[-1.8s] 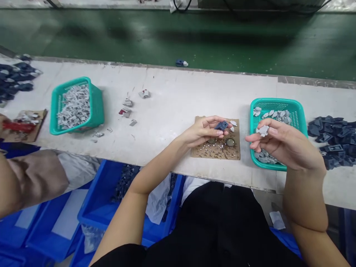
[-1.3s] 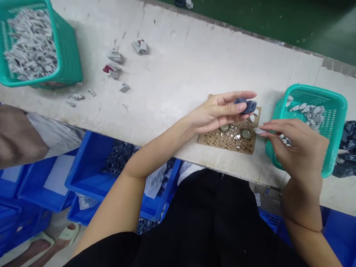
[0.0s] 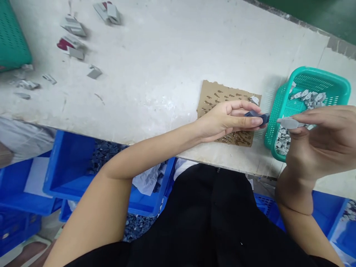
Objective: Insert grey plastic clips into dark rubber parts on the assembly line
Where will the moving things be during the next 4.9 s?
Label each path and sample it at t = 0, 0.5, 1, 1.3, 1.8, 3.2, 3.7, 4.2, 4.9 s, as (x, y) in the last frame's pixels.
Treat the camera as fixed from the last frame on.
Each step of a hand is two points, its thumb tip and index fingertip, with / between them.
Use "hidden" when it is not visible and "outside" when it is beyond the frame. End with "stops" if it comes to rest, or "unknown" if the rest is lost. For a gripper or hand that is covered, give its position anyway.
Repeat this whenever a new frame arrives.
dark rubber part: (259, 119) (258, 122) (253, 123) (235, 80) outside hidden hidden hidden hidden
grey plastic clip: hidden (277, 124) (290, 130) (266, 77) outside hidden hidden hidden hidden
grey plastic clip: hidden hidden hidden hidden hidden (330, 114) (337, 114) (328, 117) (259, 126)
left hand: (267, 122)/(259, 115) (268, 130)/(258, 119) (268, 131)/(256, 120) (252, 83)/(244, 77) outside outside unknown

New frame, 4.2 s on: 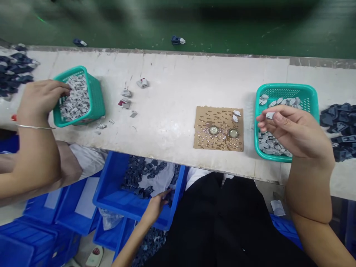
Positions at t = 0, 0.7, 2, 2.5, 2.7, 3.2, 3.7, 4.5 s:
dark rubber part: hidden (176, 143) (234, 131) (232, 129) (231, 128) (229, 125) (229, 98) (219, 37)
grey plastic clip: (270, 116) (242, 130) (251, 131) (246, 132) (244, 133) (242, 122) (230, 92) (226, 34)
right hand: (269, 113)/(263, 115) (243, 128)/(237, 130) (237, 128)/(240, 122) (233, 129)/(236, 125) (232, 129)/(233, 128) (239, 120)/(241, 116) (258, 130)/(257, 128) (268, 122)/(258, 119)

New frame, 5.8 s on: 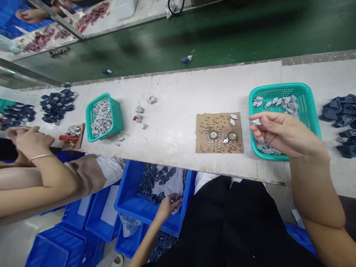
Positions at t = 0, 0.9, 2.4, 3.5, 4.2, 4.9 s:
dark rubber part: (174, 200) (211, 118) (223, 121) (225, 131) (222, 132) (211, 53)
grey plastic clip: (256, 122) (252, 122) (231, 135) (237, 132) (235, 134) (217, 52)
left hand: (186, 198)/(180, 201) (213, 125)/(219, 109) (221, 124)/(228, 118) (226, 134)/(234, 129) (226, 137)/(231, 131) (208, 52)/(204, 52)
right hand: (257, 119)/(250, 119) (248, 122)/(246, 119) (231, 131)/(229, 136) (231, 125)/(233, 134) (237, 131)/(227, 132) (258, 129)/(253, 120)

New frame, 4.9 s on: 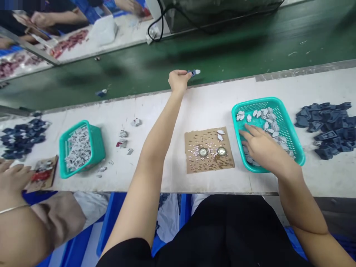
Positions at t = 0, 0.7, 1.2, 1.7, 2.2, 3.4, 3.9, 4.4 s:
dark rubber part: (192, 73) (155, 93) stops
grey plastic clip: (197, 72) (162, 91) stops
dark rubber part: hidden hidden hidden hidden (142, 199) (200, 144) (214, 156) (214, 158)
grey plastic clip: hidden (251, 138) (255, 140) (252, 139) (222, 152) (224, 148) (225, 152) (226, 156)
left hand: (189, 73)/(186, 73) (87, 198)/(81, 204) (164, 198)/(159, 197) (162, 211)/(160, 211) (161, 191)/(163, 171) (199, 146)/(207, 138) (209, 166)/(217, 155) (209, 168)/(216, 157)
right hand: (245, 140)/(239, 132) (250, 136)/(243, 140) (256, 137)/(247, 136) (253, 142)/(244, 136) (225, 153)/(222, 149) (223, 145)/(219, 150) unknown

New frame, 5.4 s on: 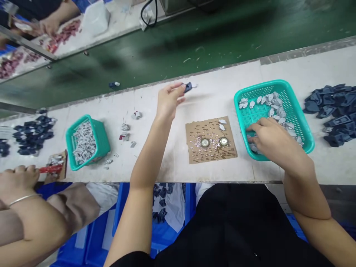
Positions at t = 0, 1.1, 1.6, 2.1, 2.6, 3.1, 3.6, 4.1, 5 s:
dark rubber part: (187, 88) (142, 87) stops
grey plastic clip: (194, 85) (149, 85) stops
dark rubber part: hidden hidden hidden hidden (172, 203) (152, 201) (203, 123) (210, 142) (206, 135)
grey plastic clip: hidden (261, 121) (259, 135) (252, 135) (224, 142) (208, 153) (197, 151) (180, 146) (200, 135)
left hand: (185, 86)/(185, 84) (172, 201)/(174, 201) unknown
right hand: (254, 134)/(249, 136) (254, 120)/(250, 115) (257, 122)/(254, 127) (256, 123)/(249, 123) (235, 134)/(237, 130) (227, 139)/(225, 144) (226, 136)/(223, 140) (231, 139)/(220, 135) (223, 135)/(220, 130)

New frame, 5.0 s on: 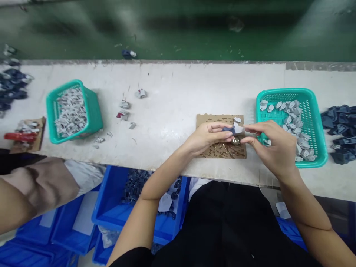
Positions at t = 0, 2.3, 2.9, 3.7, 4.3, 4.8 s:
dark rubber part: (229, 131) (135, 66) stops
grey plastic clip: (239, 130) (198, 40) stops
dark rubber part: hidden hidden (202, 147) (225, 111) (226, 113) (232, 126)
grey plastic clip: hidden (278, 128) (265, 131) (243, 138) (240, 142) (257, 131)
right hand: (245, 134)/(243, 128) (276, 125)/(265, 123) (267, 130)/(255, 129) (247, 133)/(239, 134) (241, 138)/(238, 142) (256, 128)/(254, 130)

